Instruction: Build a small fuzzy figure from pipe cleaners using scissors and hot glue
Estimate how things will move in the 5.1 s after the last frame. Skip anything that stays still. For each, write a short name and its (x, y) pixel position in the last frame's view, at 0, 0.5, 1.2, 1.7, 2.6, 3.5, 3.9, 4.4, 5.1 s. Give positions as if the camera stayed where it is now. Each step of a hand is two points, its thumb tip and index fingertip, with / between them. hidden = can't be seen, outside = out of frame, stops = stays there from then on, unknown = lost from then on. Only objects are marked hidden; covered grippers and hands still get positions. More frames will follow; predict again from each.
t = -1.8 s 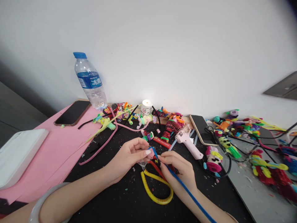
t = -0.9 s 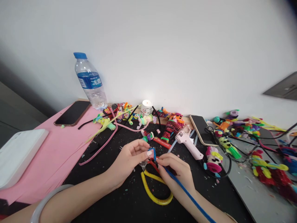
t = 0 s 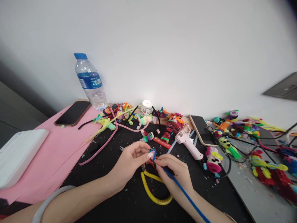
blue pipe cleaner with pink coiled head: (155, 155) (154, 156) (155, 155) (157, 154) (159, 156) (156, 167) (156, 168) (154, 170) (155, 171)
left hand: (154, 153)/(151, 150) (154, 153)/(150, 150) (154, 153)/(151, 151) (152, 153)/(151, 150) (152, 167)/(155, 155) (153, 175)/(153, 168) (153, 176)/(152, 167) (154, 178)/(151, 172) (153, 178)/(151, 173)
right hand: (159, 164)/(154, 166) (159, 163)/(155, 165) (159, 164)/(155, 166) (163, 158)/(161, 160) (165, 154)/(164, 157) (159, 162)/(160, 167) (159, 162)/(160, 168) (156, 167)/(157, 172) (154, 169)/(155, 173)

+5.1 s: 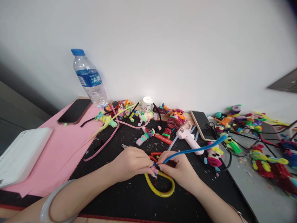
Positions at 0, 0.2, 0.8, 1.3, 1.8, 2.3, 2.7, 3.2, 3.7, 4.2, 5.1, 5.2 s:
blue pipe cleaner with pink coiled head: (157, 166) (157, 166) (157, 167) (157, 165) (157, 166) (158, 161) (159, 158) (159, 157) (158, 164) (158, 161) (154, 143) (152, 141)
left hand: (155, 173)/(153, 168) (155, 174)/(153, 168) (156, 175)/(154, 169) (156, 173)/(154, 168) (155, 175)/(152, 169) (157, 171)/(148, 165) (148, 152)/(140, 164) (151, 158)/(157, 147) (156, 170)/(157, 162) (156, 167)/(156, 164) (152, 147)/(150, 143) (151, 144)/(149, 140)
right hand: (156, 164)/(157, 168) (156, 165)/(157, 169) (156, 168)/(157, 169) (155, 169)/(157, 166) (155, 169)/(157, 169) (158, 162)/(160, 164) (159, 159)/(162, 161) (159, 159)/(162, 161) (155, 166)/(162, 169) (160, 158)/(161, 161) (183, 141)/(185, 130) (186, 140)/(191, 128)

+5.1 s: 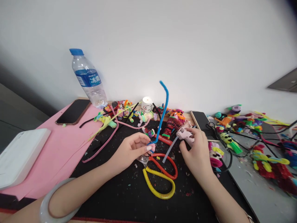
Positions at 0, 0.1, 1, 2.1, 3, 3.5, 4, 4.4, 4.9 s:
blue pipe cleaner with pink coiled head: (154, 144) (152, 142) (149, 136) (150, 139) (149, 138) stops
pale pink hot glue gun: (187, 135) (187, 135) (185, 138) (179, 144) (179, 145) (177, 146) stops
left hand: (152, 147)/(150, 143) (151, 145)/(149, 141) (146, 139)/(145, 135) (149, 141)/(147, 137) (147, 140)/(146, 136) stops
right hand: (184, 141)/(185, 131) (186, 140)/(191, 128) (181, 145)/(179, 139) (175, 150)/(170, 147) (175, 151)/(171, 150) (175, 152)/(170, 152) (174, 153)/(167, 148) (174, 154)/(165, 147) (175, 152)/(170, 150)

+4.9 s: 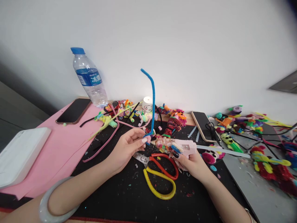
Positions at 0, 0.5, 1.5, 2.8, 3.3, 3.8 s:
right hand: (176, 153)/(171, 151) (176, 151)/(172, 151) (176, 152)/(169, 147) (176, 153)/(169, 148) (174, 155)/(173, 157) (174, 153)/(177, 156)

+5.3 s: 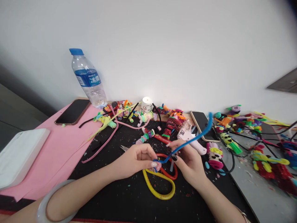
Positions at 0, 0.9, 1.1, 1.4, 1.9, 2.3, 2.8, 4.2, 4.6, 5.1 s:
blue pipe cleaner with pink coiled head: (159, 163) (155, 148) (155, 147) (155, 148) (155, 149) (155, 150) (156, 150) (157, 150) (157, 151) (158, 153)
left hand: (159, 163)/(155, 160) (152, 147)/(148, 146) (151, 146)/(148, 145) (152, 146)/(148, 145) (152, 146)/(149, 146) (153, 148)/(150, 147) (153, 147)/(150, 147) (154, 148)/(151, 147) (155, 150)/(156, 148) (154, 154)/(158, 151)
right hand: (174, 153)/(172, 148) (171, 155)/(173, 165) (167, 158)/(169, 166) (165, 161)/(167, 169) (162, 165)/(162, 170) (161, 166)/(159, 171) (160, 164)/(157, 169) (162, 161)/(158, 162) (162, 160)/(159, 163) (163, 160)/(161, 165)

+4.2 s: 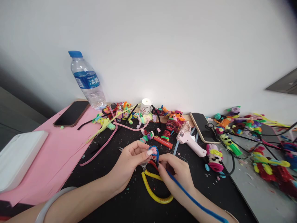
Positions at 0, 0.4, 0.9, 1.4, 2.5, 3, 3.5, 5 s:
left hand: (153, 151)/(149, 150) (154, 153)/(155, 150) (152, 157)/(157, 154) (150, 158)/(155, 154) (150, 158)/(152, 153) (149, 157)/(153, 154) (149, 157)/(150, 154) (150, 157)/(148, 153)
right hand: (161, 164)/(157, 165) (161, 162)/(158, 166) (162, 163)/(160, 167) (162, 164)/(159, 168) (161, 166)/(160, 172) (161, 165)/(158, 171) (161, 162)/(156, 161) (160, 162)/(156, 164)

